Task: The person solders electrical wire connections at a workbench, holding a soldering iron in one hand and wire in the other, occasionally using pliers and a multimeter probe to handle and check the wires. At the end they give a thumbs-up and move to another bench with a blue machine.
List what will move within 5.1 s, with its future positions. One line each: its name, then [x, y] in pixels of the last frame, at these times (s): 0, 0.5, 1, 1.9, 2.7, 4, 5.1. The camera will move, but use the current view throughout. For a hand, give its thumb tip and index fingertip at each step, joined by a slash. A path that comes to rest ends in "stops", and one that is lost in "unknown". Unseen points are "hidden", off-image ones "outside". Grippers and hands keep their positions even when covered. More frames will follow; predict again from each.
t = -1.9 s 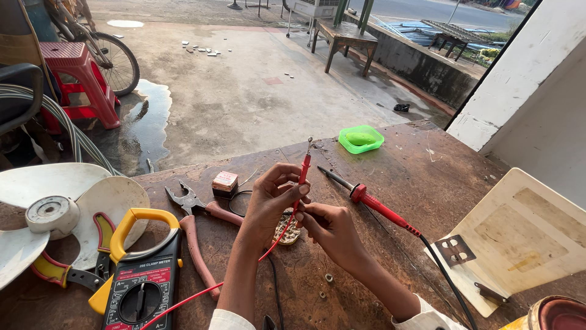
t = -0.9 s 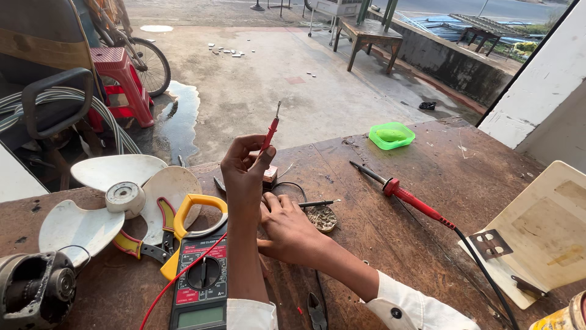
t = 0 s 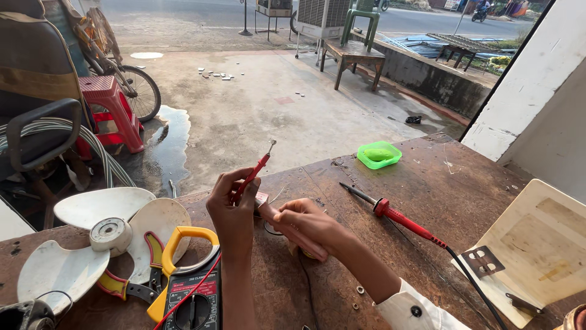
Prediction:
red multimeter test probe: [255, 171] [258, 174] [264, 176] [270, 178] [272, 181] [272, 178] [269, 163]
pink-handled pliers: [279, 222] [326, 182] [327, 192] [332, 191] [333, 197] [333, 196] [332, 185]
left hand: [257, 180]/[252, 171] [259, 185]/[254, 177] [263, 187]/[259, 177] [269, 189]/[265, 181] [269, 190]/[268, 186] [268, 186]/[268, 185] [268, 174]/[266, 173]
right hand: [279, 215]/[276, 221] [334, 205]/[312, 179] [341, 223]/[318, 195] [343, 218]/[326, 196] [350, 223]/[324, 202] [360, 223]/[328, 208] [354, 216]/[328, 192]

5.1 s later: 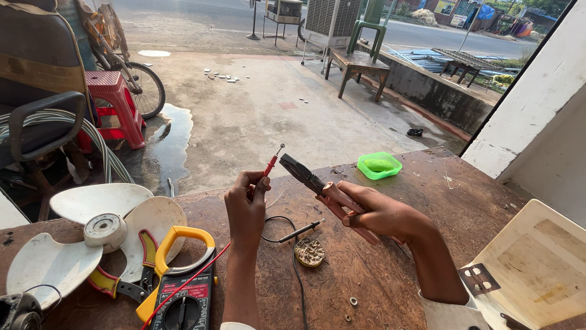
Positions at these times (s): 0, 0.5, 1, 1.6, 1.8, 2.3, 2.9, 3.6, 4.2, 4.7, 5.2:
red multimeter test probe: [269, 168] [271, 168] [273, 167] [274, 168] [274, 168] [274, 172] [273, 171] [277, 166] [278, 171] [284, 165] [282, 164]
left hand: [268, 178]/[265, 177] [269, 177]/[268, 175] [271, 177]/[270, 175] [270, 178]/[271, 175] [270, 178]/[273, 175] [271, 180]/[272, 179] [269, 181]/[269, 178] [272, 173]/[268, 174] [273, 178]/[272, 178] [278, 173]/[278, 174] [277, 173]/[278, 172]
right hand: [351, 226]/[326, 200] [345, 223]/[330, 194] [346, 223]/[326, 198] [344, 219]/[334, 201] [345, 218]/[337, 202] [350, 225]/[330, 181] [357, 226]/[323, 196] [364, 227]/[326, 194] [360, 231]/[330, 210] [361, 224]/[338, 187] [362, 219]/[335, 190]

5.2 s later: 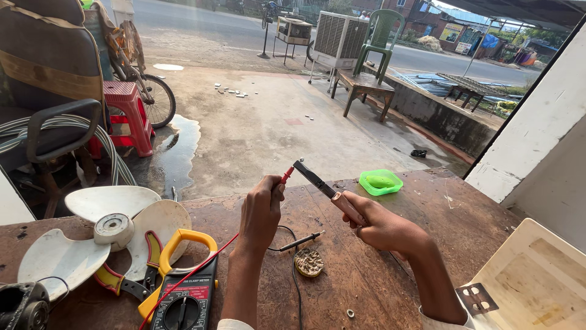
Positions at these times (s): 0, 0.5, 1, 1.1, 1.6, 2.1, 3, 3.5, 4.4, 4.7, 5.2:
red multimeter test probe: [286, 176] [269, 188] [271, 191] [271, 190] [255, 187] [249, 184] [256, 181] [282, 181] [303, 216] [301, 214] [297, 213]
pink-handled pliers: [342, 202] [325, 210] [326, 214] [325, 214] [308, 214] [308, 217] [280, 255] [265, 279] stops
red-handled soldering iron: hidden [432, 273] [432, 273] [432, 273] [432, 273] [432, 273] [432, 273] [432, 273] [372, 228] [376, 225] [370, 220]
left hand: [280, 184]/[281, 184] [265, 197]/[267, 195] [267, 196]/[267, 197] [267, 195]/[266, 198] [251, 192]/[249, 194] [245, 190]/[243, 193] [249, 188]/[256, 193] [276, 189]/[278, 188] [300, 218]/[300, 216] [297, 219]/[297, 215] [295, 217]/[294, 213]
right hand: [362, 233]/[337, 204] [352, 236]/[325, 203] [347, 239]/[321, 219] [349, 243]/[321, 221] [332, 241]/[321, 228] [321, 246]/[309, 229] [295, 278]/[299, 257] [320, 236]/[320, 230] [372, 236]/[382, 238] [379, 233]/[380, 220] [367, 224]/[371, 211]

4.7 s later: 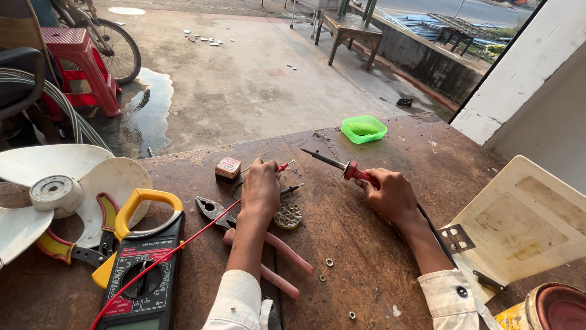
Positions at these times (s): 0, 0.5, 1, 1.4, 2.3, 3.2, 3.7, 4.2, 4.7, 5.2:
right hand: [362, 182]/[362, 170] [349, 174]/[354, 161] [353, 182]/[354, 169] [353, 183]/[355, 169] [351, 181]/[353, 168] [353, 182]/[355, 168] stops

